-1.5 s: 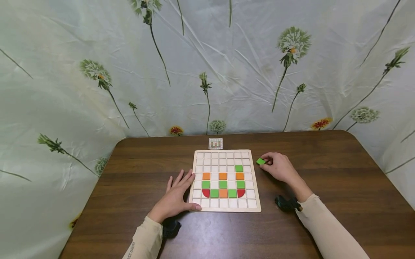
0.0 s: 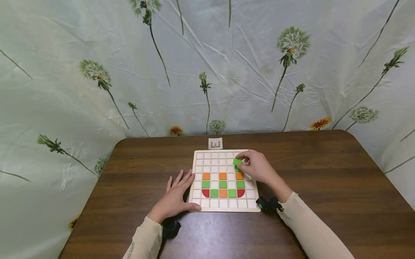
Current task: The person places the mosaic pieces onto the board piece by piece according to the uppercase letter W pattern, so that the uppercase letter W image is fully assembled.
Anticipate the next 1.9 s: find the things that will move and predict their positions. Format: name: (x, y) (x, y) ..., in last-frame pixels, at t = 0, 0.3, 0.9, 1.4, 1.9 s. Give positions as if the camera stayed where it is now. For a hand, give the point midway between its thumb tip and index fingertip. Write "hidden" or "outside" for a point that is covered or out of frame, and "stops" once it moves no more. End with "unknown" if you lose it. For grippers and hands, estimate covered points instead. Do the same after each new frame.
green square mosaic tile: (237, 162) (231, 163) (218, 164) (212, 167) hidden
right hand: (236, 163) (229, 164) (215, 166) (209, 167) unknown

